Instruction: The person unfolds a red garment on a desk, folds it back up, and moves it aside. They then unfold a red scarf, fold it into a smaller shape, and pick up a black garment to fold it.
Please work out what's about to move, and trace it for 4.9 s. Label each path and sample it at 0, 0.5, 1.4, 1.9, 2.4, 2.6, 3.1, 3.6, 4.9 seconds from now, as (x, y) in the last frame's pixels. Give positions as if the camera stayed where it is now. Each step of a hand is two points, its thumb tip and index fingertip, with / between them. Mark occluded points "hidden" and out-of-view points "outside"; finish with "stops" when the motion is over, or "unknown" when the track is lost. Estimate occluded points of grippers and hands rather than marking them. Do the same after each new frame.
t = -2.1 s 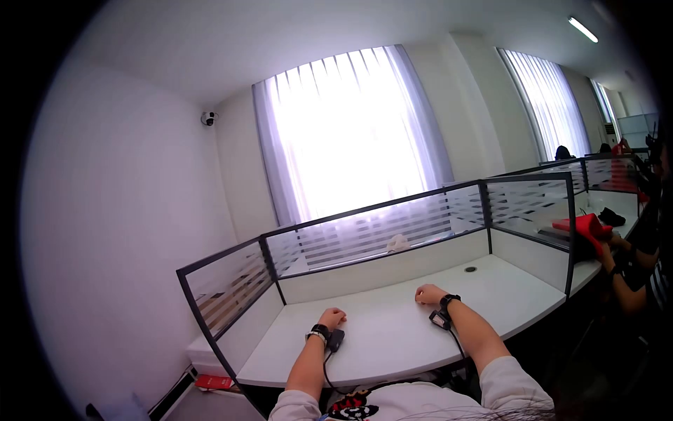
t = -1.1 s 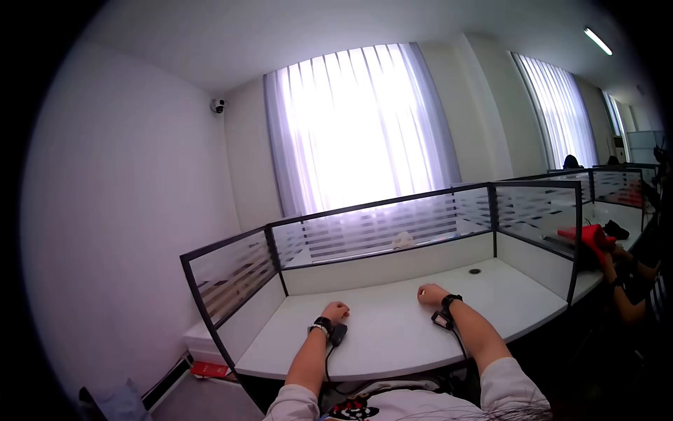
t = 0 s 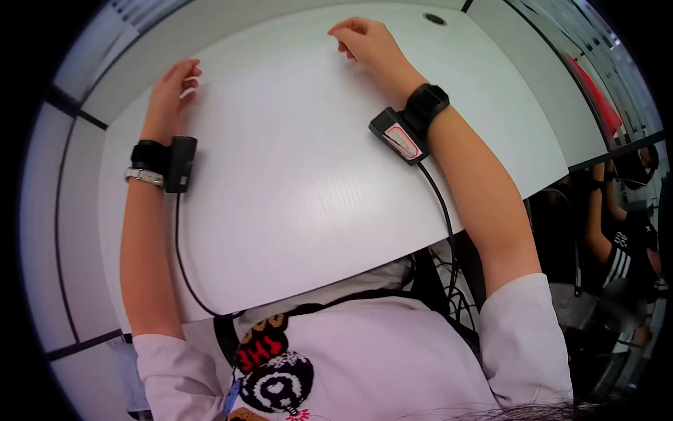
left hand: (188, 62)/(199, 61) (189, 82)/(203, 80) (190, 91)/(202, 90) (192, 84)/(201, 84) (192, 83)/(201, 84) (194, 80)/(202, 81) (194, 80)/(202, 82) (195, 78)/(204, 78) (162, 75)/(186, 65)
right hand: (336, 32)/(330, 36) (347, 29)/(341, 30) (358, 30)/(353, 32) (345, 32)/(341, 35) (344, 37)/(338, 40) (343, 35)/(337, 38) (343, 37)/(337, 40) (341, 35)/(335, 38) outside/(343, 6)

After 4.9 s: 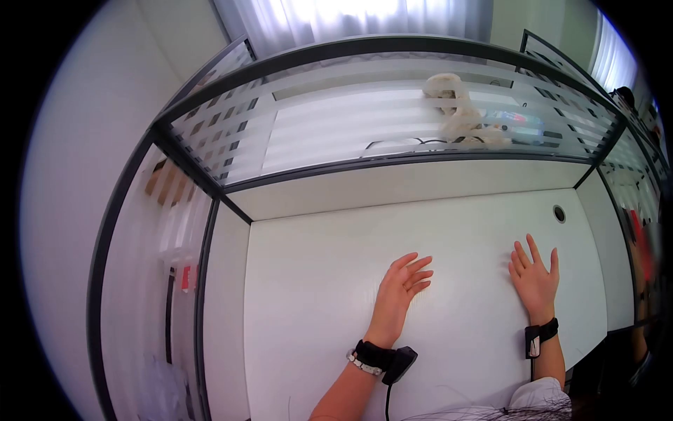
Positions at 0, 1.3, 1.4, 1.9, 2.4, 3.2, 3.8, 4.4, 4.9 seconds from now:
left hand: (406, 265)/(416, 251) (391, 263)/(407, 253) (392, 263)/(407, 254) (395, 263)/(408, 256) (398, 264)/(411, 258) (390, 260)/(406, 248) (390, 260)/(407, 250) (398, 262)/(411, 255) (403, 261)/(414, 256)
right hand: (554, 244)/(527, 231) (547, 246)/(527, 240) (547, 247)/(527, 240) (545, 246)/(528, 241) (545, 247)/(528, 241) (545, 247)/(528, 236) (547, 249)/(530, 234) (538, 250)/(532, 234) (531, 252)/(523, 241)

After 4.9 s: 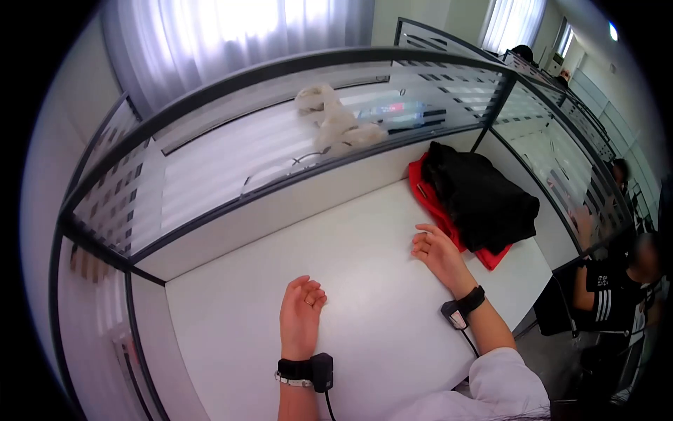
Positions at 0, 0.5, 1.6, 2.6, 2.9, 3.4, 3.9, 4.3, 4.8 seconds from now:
large black folded cloth with frayed edge: (480, 198) (480, 198) (421, 231) (215, 350) stops
red patterned cloth with tag: (436, 207) (436, 207) (436, 207) (454, 205) (445, 220) (434, 230) (441, 228) (426, 236) (441, 264)
left hand: (298, 283)/(308, 275) (300, 284)/(309, 276) (334, 295)/(343, 302) (327, 288)/(338, 287) (327, 287)/(338, 286) (327, 287)/(338, 285) (320, 280)/(340, 271) (328, 284)/(335, 274) (342, 291)/(347, 278)
right hand: (429, 232)/(418, 225) (488, 220)/(485, 215) (509, 145)/(473, 127) (444, 221)/(462, 207) (439, 253)/(450, 227) (464, 234)/(466, 225) (503, 229)/(520, 199) (514, 227)/(504, 215) (528, 229)/(531, 213)

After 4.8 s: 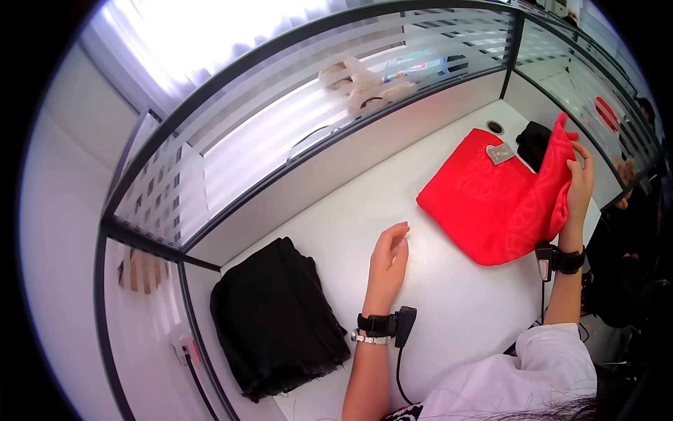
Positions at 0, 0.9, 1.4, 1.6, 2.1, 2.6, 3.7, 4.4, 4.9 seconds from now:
red patterned cloth with tag: (496, 202) (512, 223) (514, 218) (509, 216) (485, 246) (460, 271) (428, 258) (430, 240) (391, 199)
red fringed scarf: hidden hidden hidden hidden (622, 274) (622, 274) (622, 274) (527, 142) (543, 144)
left hand: (404, 239)/(407, 225) (409, 237)/(415, 233) (431, 195)/(433, 204) (429, 202)/(426, 209) (375, 310)/(373, 306) (388, 373)/(385, 385) (390, 333)/(360, 325) (377, 321)/(352, 309) (377, 322)/(354, 310)
right hand: (572, 157)/(571, 141) (582, 244)/(577, 230) (576, 242)/(567, 223) (570, 240)/(562, 219) (562, 251)/(556, 216) (543, 241)/(533, 221) (513, 216)/(506, 202) (529, 184)/(530, 161) (527, 161)/(519, 160)

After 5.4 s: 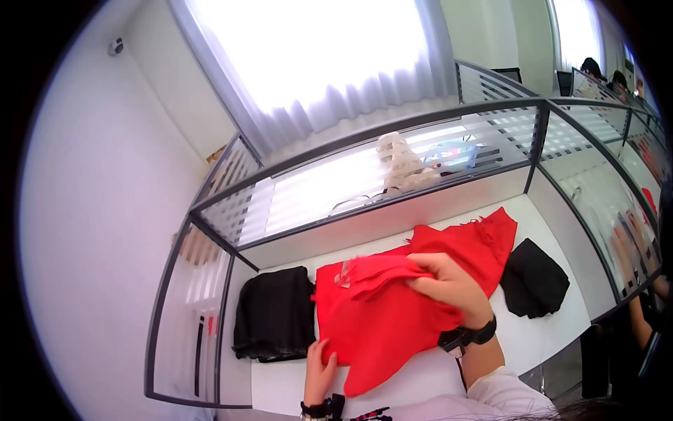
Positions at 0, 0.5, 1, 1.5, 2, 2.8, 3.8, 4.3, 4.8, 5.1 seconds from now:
red fringed scarf: (389, 310) (414, 314) (388, 310) (361, 295) (359, 286) (341, 344) (336, 272) stops
red fringed scarf: (473, 244) (473, 244) (473, 244) (473, 244) (473, 244) (473, 244) (453, 257) (454, 258) (415, 259) (412, 263)
left hand: (336, 352)/(328, 338) (388, 313)/(370, 270) (352, 288)/(363, 270) (321, 282)/(325, 266) (315, 293)/(313, 275) (288, 352)/(290, 348) (282, 269)/(284, 265) (286, 272)/(288, 266) (378, 308)/(384, 274) (381, 300)/(389, 289)
right hand: (410, 280)/(398, 274) (389, 295)/(380, 281) (413, 283)/(398, 269) (411, 265)/(401, 250) (427, 246)/(415, 236) (423, 311)/(408, 305) (404, 291)/(406, 268) (407, 274)/(404, 267) (383, 305)/(369, 293) (378, 320)/(356, 302)

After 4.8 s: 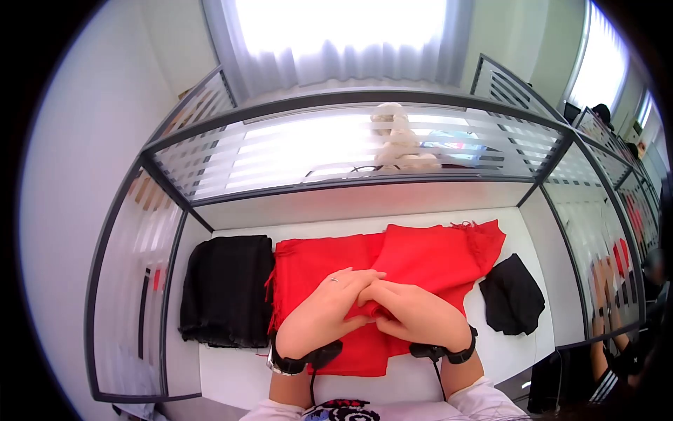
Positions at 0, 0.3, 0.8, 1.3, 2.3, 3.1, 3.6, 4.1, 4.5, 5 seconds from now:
red fringed scarf: (431, 268) (434, 277) (429, 279) (430, 279) (438, 280) (445, 280) (445, 276) (447, 335) (477, 387) outside
left hand: (368, 316)/(384, 277) (374, 307)/(387, 295) (364, 300)/(373, 283) (350, 304)/(374, 287) (361, 315)/(377, 298) (375, 351)/(379, 342) (379, 359)/(384, 350) (376, 414)/(401, 411) outside outside
right hand: (378, 315)/(364, 299) (378, 340)/(359, 320) (342, 352)/(343, 296) (391, 289)/(375, 268) (373, 313)/(351, 278) (386, 345)/(342, 307) (388, 343)/(356, 316) (468, 382)/(459, 367) outside outside

